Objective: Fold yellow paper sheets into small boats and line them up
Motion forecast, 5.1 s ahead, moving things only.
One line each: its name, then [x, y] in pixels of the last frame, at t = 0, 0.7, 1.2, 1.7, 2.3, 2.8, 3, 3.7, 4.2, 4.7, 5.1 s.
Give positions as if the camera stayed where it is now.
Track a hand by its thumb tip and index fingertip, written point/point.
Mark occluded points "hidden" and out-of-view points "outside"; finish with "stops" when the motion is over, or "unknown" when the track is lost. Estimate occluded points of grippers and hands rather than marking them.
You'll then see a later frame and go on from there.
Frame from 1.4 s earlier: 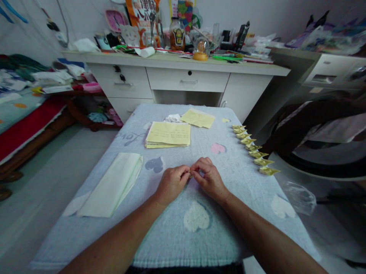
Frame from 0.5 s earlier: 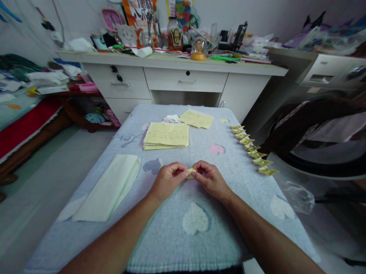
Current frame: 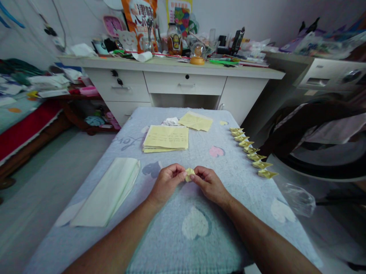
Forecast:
left hand: [188, 172]/[187, 175] [189, 173]/[186, 172] [188, 173]/[187, 173] [189, 173]/[188, 174] [190, 176]/[188, 177] [189, 177]/[189, 170] [187, 177]/[188, 178] [184, 181]/[187, 182] [187, 180]/[187, 183] stops
right hand: [190, 175]/[192, 182] [193, 174]/[196, 174] [193, 173]/[195, 177] [192, 174]/[195, 177] [188, 180]/[192, 179] [191, 177]/[193, 178] [196, 178]/[192, 179] [195, 181]/[190, 181] [194, 180]/[192, 181] [193, 183]/[190, 182] [191, 184]/[189, 182]

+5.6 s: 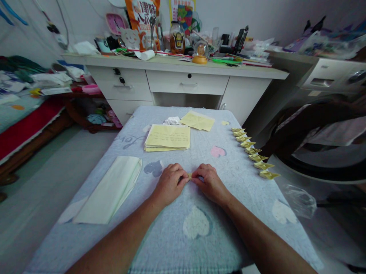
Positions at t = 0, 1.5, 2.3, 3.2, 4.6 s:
left hand: [187, 178]/[187, 181] [187, 178]/[185, 175] [189, 176]/[190, 173] [192, 176]/[188, 178] [192, 179]/[184, 184]

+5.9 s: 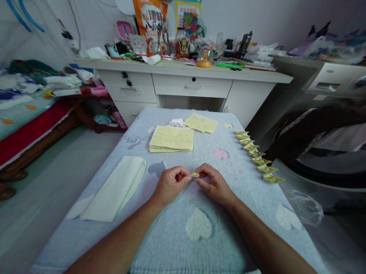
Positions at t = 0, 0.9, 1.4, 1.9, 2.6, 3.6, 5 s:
left hand: [191, 177]/[189, 179] [193, 178]/[194, 181] [194, 178]/[193, 181] [194, 178]/[196, 178] [194, 177]/[195, 176] [188, 175]/[190, 177] [189, 169]/[186, 171]
right hand: [195, 179]/[196, 178] [194, 181]/[194, 180] [193, 183]/[193, 185] [193, 180]/[193, 183] [194, 177]/[194, 180] [199, 176]/[197, 177] [198, 174]/[195, 173]

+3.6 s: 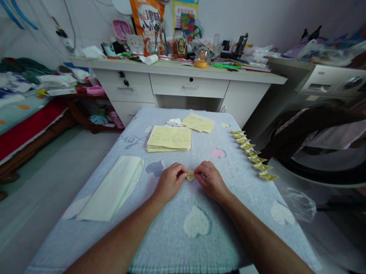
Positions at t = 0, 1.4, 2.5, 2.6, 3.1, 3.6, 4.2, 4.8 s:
left hand: [186, 174]/[187, 176] [187, 168]/[184, 170] [191, 176]/[190, 179] [192, 176]/[191, 179] [191, 175]/[190, 178] [192, 176]/[190, 179] [189, 171]/[190, 175] [194, 175]/[191, 178]

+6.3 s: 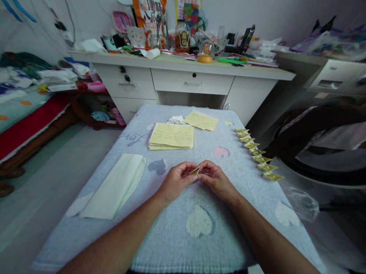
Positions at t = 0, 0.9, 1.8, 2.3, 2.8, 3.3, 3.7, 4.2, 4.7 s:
small yellow folded paper boat: [195, 170] [198, 176] [196, 179] [196, 179] [195, 179] [195, 177] [197, 176] [196, 171] [208, 151]
left hand: [198, 176]/[198, 169] [199, 183]/[198, 169] [196, 175]/[199, 169] [195, 179]/[196, 174] [194, 178]/[197, 175] [194, 173]/[196, 172] [195, 172]/[196, 169] [194, 169]/[193, 168] [184, 160]/[185, 161]
right hand: [197, 176]/[199, 172] [198, 183]/[199, 177] [201, 169]/[198, 169] [199, 175]/[198, 168] [200, 176]/[198, 170] [198, 174]/[199, 171] [201, 169]/[203, 173] [207, 170]/[203, 166] [220, 152]/[214, 153]

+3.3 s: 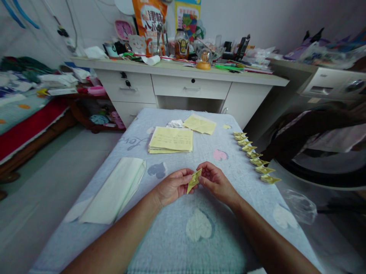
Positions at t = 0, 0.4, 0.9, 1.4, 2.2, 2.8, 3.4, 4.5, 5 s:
small yellow folded paper boat: [194, 180] [196, 179] [195, 173] [208, 152] [239, 127] stops
left hand: [194, 177]/[195, 175] [194, 175]/[195, 172] [193, 172]/[192, 172] [183, 164]/[185, 164] [179, 163]/[179, 162] [179, 165]/[180, 163] stops
right hand: [197, 177]/[198, 174] [200, 172]/[202, 176] [206, 173]/[202, 169] [219, 155]/[213, 156] [247, 130]/[243, 129] [247, 131]/[242, 130] [248, 131]/[246, 130] [248, 133]/[247, 133] [214, 135]/[212, 134]

